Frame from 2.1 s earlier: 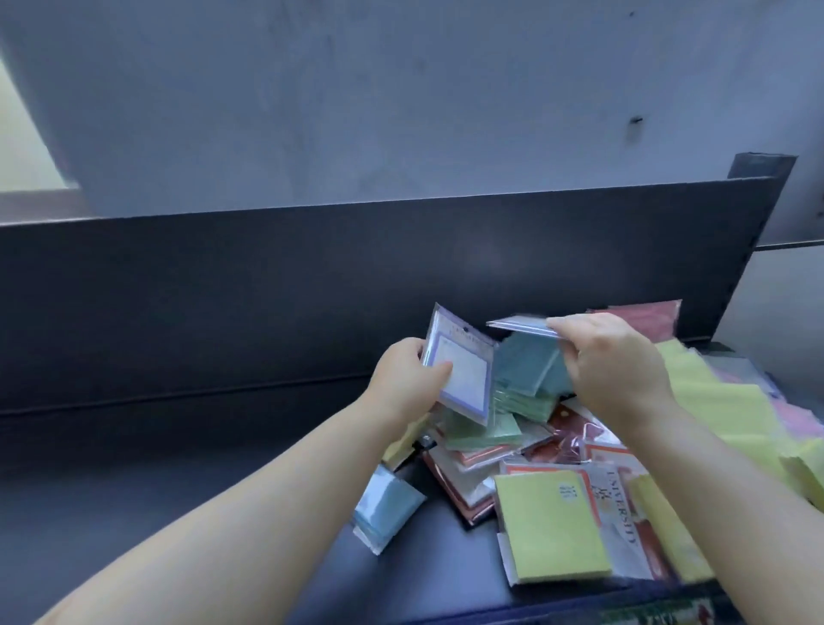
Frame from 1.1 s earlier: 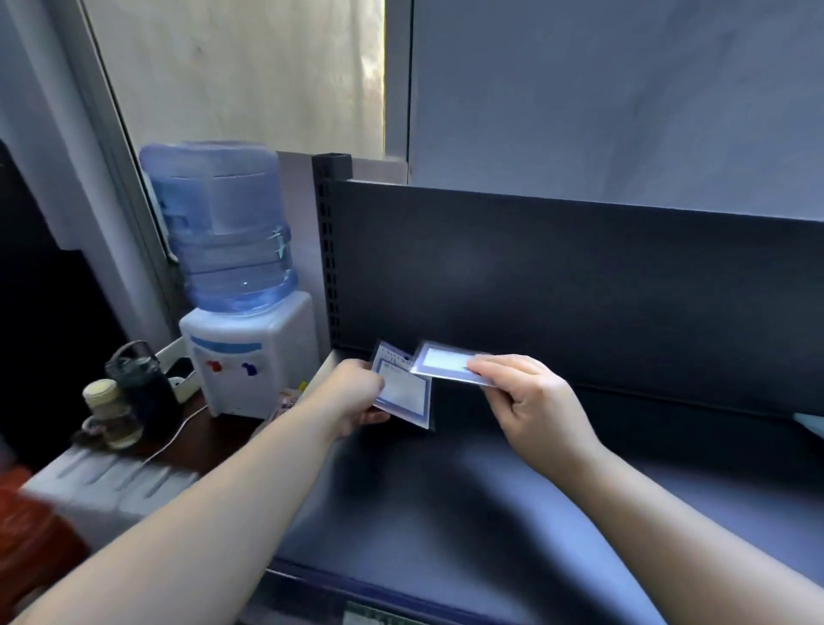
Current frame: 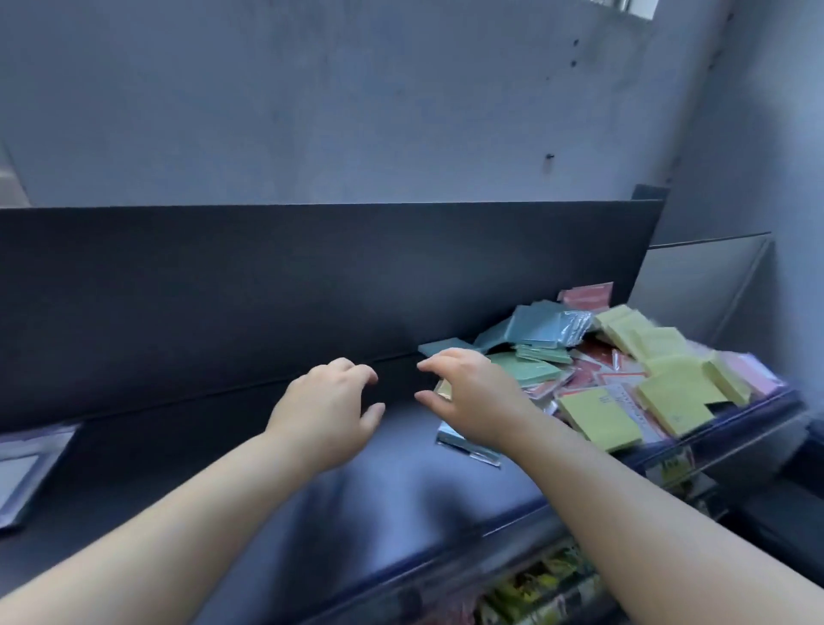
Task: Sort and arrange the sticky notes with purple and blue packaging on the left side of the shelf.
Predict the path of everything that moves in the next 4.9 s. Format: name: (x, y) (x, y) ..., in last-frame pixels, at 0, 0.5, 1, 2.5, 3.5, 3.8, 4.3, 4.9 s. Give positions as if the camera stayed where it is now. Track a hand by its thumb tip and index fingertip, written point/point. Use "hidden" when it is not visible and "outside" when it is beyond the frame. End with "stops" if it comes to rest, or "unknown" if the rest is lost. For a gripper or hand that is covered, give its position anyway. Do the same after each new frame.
blue sticky note pack: (444, 347) (444, 347) (450, 350) (137, 442) hidden hidden hidden hidden
blue sticky note pack: (534, 323) (534, 323) (529, 327) (182, 408) (160, 440) stops
blue sticky note pack: (493, 335) (493, 335) (493, 335) (493, 335) (493, 335) (493, 335) (509, 331) (498, 305)
left hand: (386, 392)/(378, 365) (475, 351)/(451, 338) (443, 353)/(435, 359) (96, 458)/(121, 431) (393, 382)/(383, 349) (499, 360)/(477, 333) (520, 340)/(497, 336) (479, 312)/(482, 310)
right hand: (415, 387)/(414, 359) (567, 344)/(556, 326) (531, 341)/(535, 315) (164, 434)/(188, 369) (428, 382)/(429, 341) (533, 354)/(528, 320) (553, 338)/(557, 314) (551, 323)/(558, 307)

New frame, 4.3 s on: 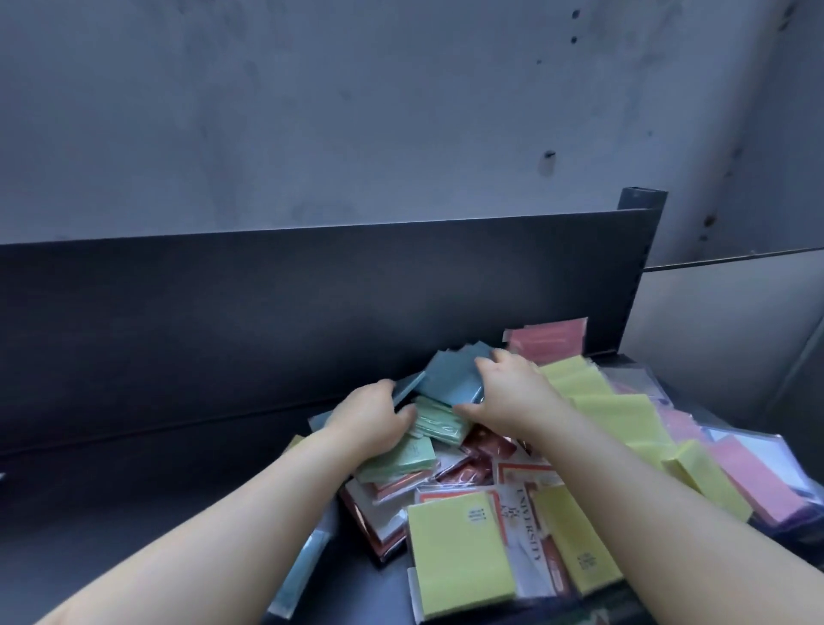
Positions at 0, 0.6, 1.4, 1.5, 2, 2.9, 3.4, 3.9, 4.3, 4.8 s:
blue sticky note pack: (407, 388) (358, 362) outside outside outside outside stops
blue sticky note pack: (452, 376) (440, 363) outside outside outside hidden hidden hidden hidden hidden
blue sticky note pack: hidden hidden (466, 372) (466, 372) (466, 372) (466, 372) (466, 372) (481, 377) (472, 372) (421, 372)
blue sticky note pack: hidden hidden hidden hidden hidden (495, 358) (495, 358) (495, 358) (484, 349) (472, 334)
left hand: (413, 403)/(395, 392) (329, 372)/(343, 366) outside outside outside (373, 476)/(380, 426) (490, 420)/(456, 374) (494, 410)/(458, 350) (482, 405)/(457, 340) (442, 404)/(394, 331)
right hand: (450, 404)/(475, 367) (440, 387)/(461, 363) outside/(18, 432) outside outside (428, 493)/(453, 421) (551, 450)/(557, 390) (520, 359)/(519, 355) (506, 355)/(495, 347) (501, 317)/(490, 300)

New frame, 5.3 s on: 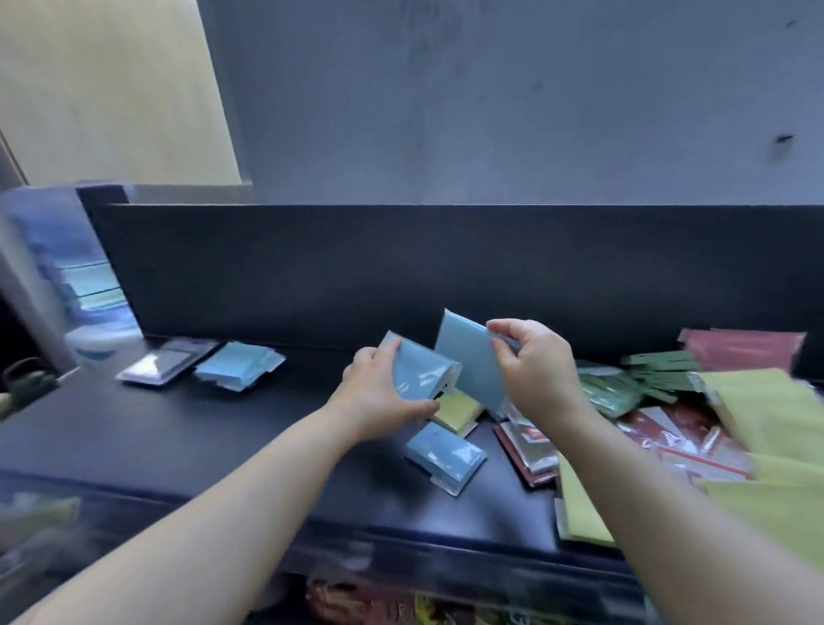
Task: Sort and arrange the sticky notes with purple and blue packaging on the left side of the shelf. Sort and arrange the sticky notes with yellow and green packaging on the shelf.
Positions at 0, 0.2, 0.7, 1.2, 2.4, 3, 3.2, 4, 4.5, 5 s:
blue sticky note pack: (418, 369) (339, 362) (210, 340) (245, 353) hidden hidden hidden (238, 360) stops
blue sticky note pack: (472, 360) (392, 355) (259, 354) hidden hidden hidden hidden hidden hidden hidden
blue sticky note pack: hidden (579, 368) (579, 368) (579, 368) (579, 368) (596, 370) (602, 371) (541, 351) (381, 362) (261, 331)
yellow sticky note pack: (751, 391) (751, 391) (751, 391) (751, 391) (751, 391) (751, 391) (743, 392) (642, 351) (447, 380) (291, 366)
left hand: (437, 403)/(400, 333) (353, 393)/(320, 329) (218, 368)/(201, 313) (249, 375)/(246, 332) (677, 497)/(649, 417) (613, 386)/(598, 351) (598, 376)/(595, 366) (521, 347)/(549, 325) (345, 369)/(374, 341) (205, 345)/(245, 324)
right hand: (498, 336)/(488, 322) (409, 328)/(404, 319) (269, 329)/(271, 324) (287, 332)/(286, 327) (761, 499)/(768, 452) (730, 421)/(781, 386) (704, 414)/(774, 367) (605, 384)/(647, 299) (418, 415)/(447, 328) (261, 395)/(291, 323)

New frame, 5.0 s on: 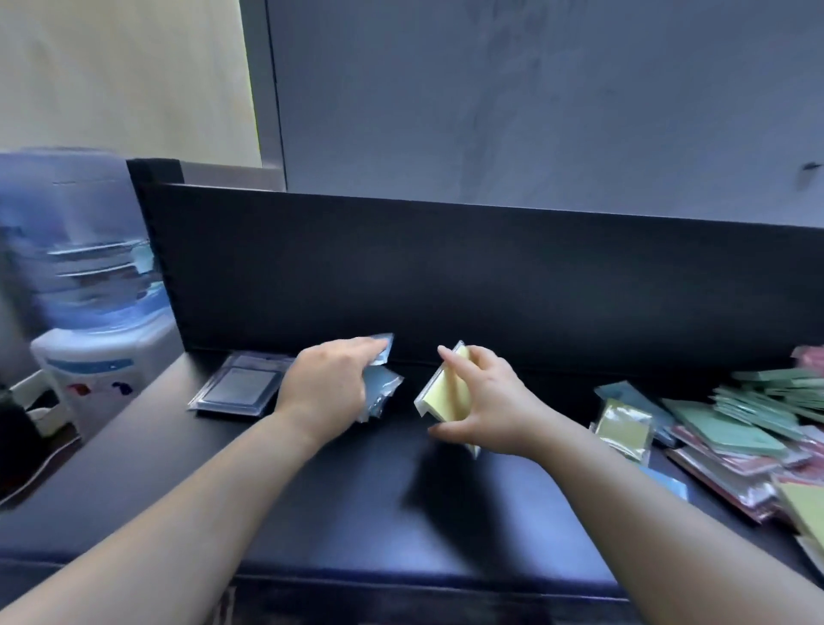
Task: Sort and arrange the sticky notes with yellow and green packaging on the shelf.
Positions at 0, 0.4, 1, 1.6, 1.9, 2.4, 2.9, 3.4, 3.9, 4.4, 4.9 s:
blue sticky note pack: (380, 348) (346, 351) stops
yellow sticky note pack: (447, 392) (432, 398) (466, 400) (466, 400) (466, 400) (466, 400) (466, 400) (466, 400) (466, 400) (466, 400) (430, 381)
yellow sticky note pack: outside outside outside outside outside outside outside outside (743, 425) (615, 396) (501, 393)
green sticky note pack: hidden hidden hidden (726, 407) (726, 407) (733, 428) (731, 425) (731, 390) (599, 419) (544, 422) (534, 434)
left hand: (356, 370)/(380, 342) (372, 388)/(376, 357) (504, 429)/(490, 360) outside/(813, 433) outside/(817, 408) (813, 417)/(741, 393) (772, 410)/(738, 396) (764, 406)/(713, 363) (633, 451)/(581, 420) (555, 418)/(517, 420) (452, 407)/(447, 399)
right hand: (427, 430)/(438, 340) (414, 424)/(425, 363) (504, 430)/(505, 385) outside outside outside outside outside (771, 481)/(766, 366) (608, 440)/(623, 344) (489, 425)/(498, 347)

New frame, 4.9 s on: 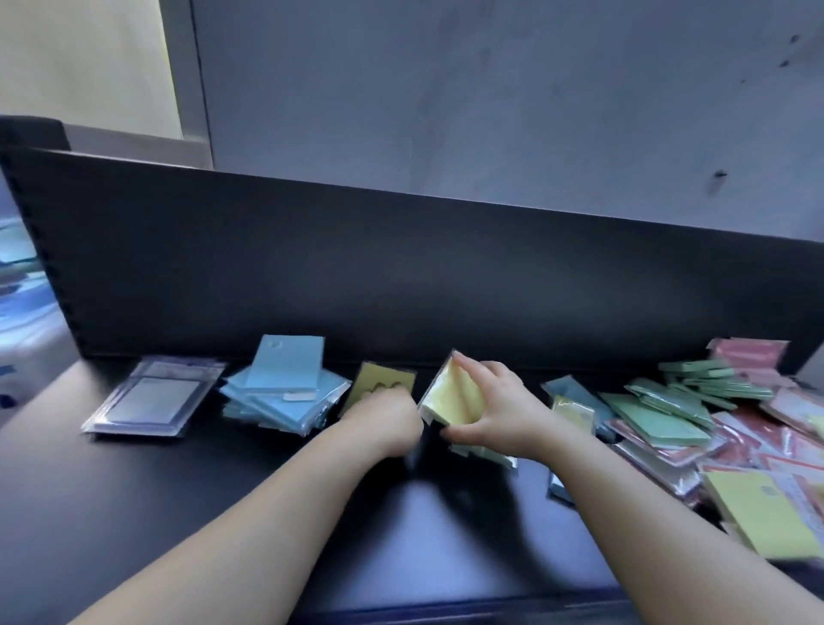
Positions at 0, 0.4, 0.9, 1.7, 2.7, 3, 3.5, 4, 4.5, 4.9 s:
yellow sticky note pack: (380, 384) (370, 388) (358, 393) stops
yellow sticky note pack: (453, 394) (408, 388) (398, 399) stops
green sticky note pack: (672, 398) (672, 398) (672, 398) hidden (665, 395) (662, 386) (518, 397) (482, 430) (465, 388) (466, 387)
green sticky note pack: hidden hidden hidden hidden (657, 385) (665, 386) (616, 363) (497, 390) (486, 403) (479, 389)
left hand: (403, 412)/(397, 403) (372, 393)/(384, 377) (491, 415)/(481, 377) (752, 428)/(683, 395) (704, 414)/(665, 387) (700, 400)/(659, 376) (549, 413)/(510, 389) (496, 456)/(469, 428) (494, 417)/(469, 374) (578, 410)/(558, 379)
right hand: (442, 431)/(451, 347) (388, 426)/(404, 345) (531, 402)/(546, 354) (788, 417)/(776, 379) (688, 368)/(692, 357) (698, 364)/(704, 354) (655, 369)/(639, 351) (513, 399)/(505, 372) (494, 415)/(486, 384) (592, 404)/(585, 377)

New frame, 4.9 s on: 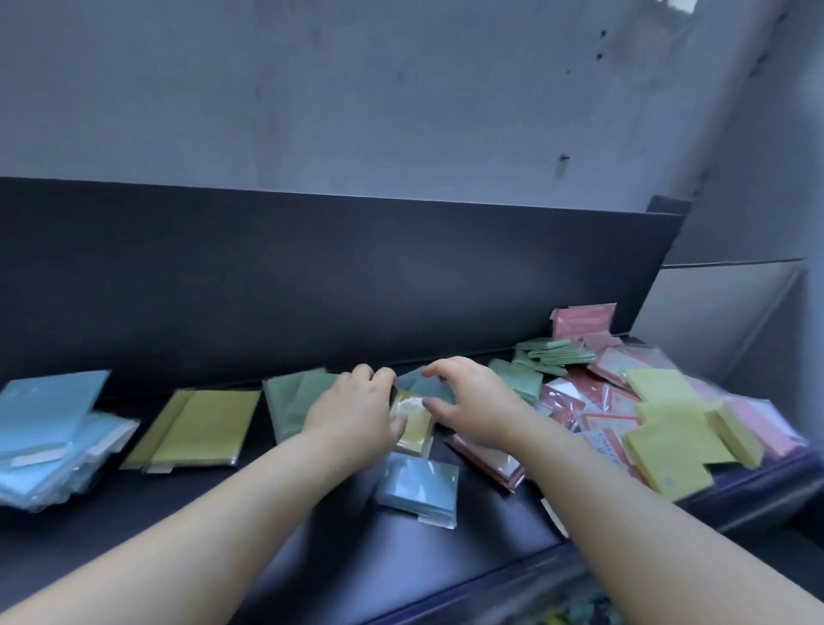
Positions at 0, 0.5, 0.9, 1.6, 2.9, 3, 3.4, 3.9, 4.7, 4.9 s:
small yellow sticky note pack: (412, 424) (415, 417) (341, 424) (89, 460) (240, 376) (246, 393) (203, 417) stops
thick blue sticky note pack: (418, 487) (418, 487) (408, 486) (230, 429) (28, 421) stops
light green sticky note pack: (516, 380) (516, 380) (516, 380) (516, 380) (516, 380) (516, 380) (516, 380) (516, 380) (490, 406) (471, 410)
large yellow sticky note pack: (578, 478) (578, 478) (578, 478) (578, 478) (578, 478) (578, 478) (578, 478) (578, 478) (566, 478) (546, 471)
left hand: (408, 405)/(392, 375) (422, 417)/(401, 370) (362, 431)/(314, 372) (117, 456)/(31, 394) (237, 383)/(229, 344) (231, 394)/(231, 371) (335, 406)/(315, 373) (532, 415)/(487, 381) (506, 432)/(462, 388) (483, 443)/(442, 384)
right hand: (422, 396)/(419, 368) (480, 429)/(465, 401) (427, 521)/(405, 462) (229, 461)/(208, 411) (263, 391)/(281, 358) (290, 395)/(308, 357) (382, 413)/(389, 373) (565, 434)/(550, 396) (585, 508)/(548, 438) (563, 516)/(537, 450)

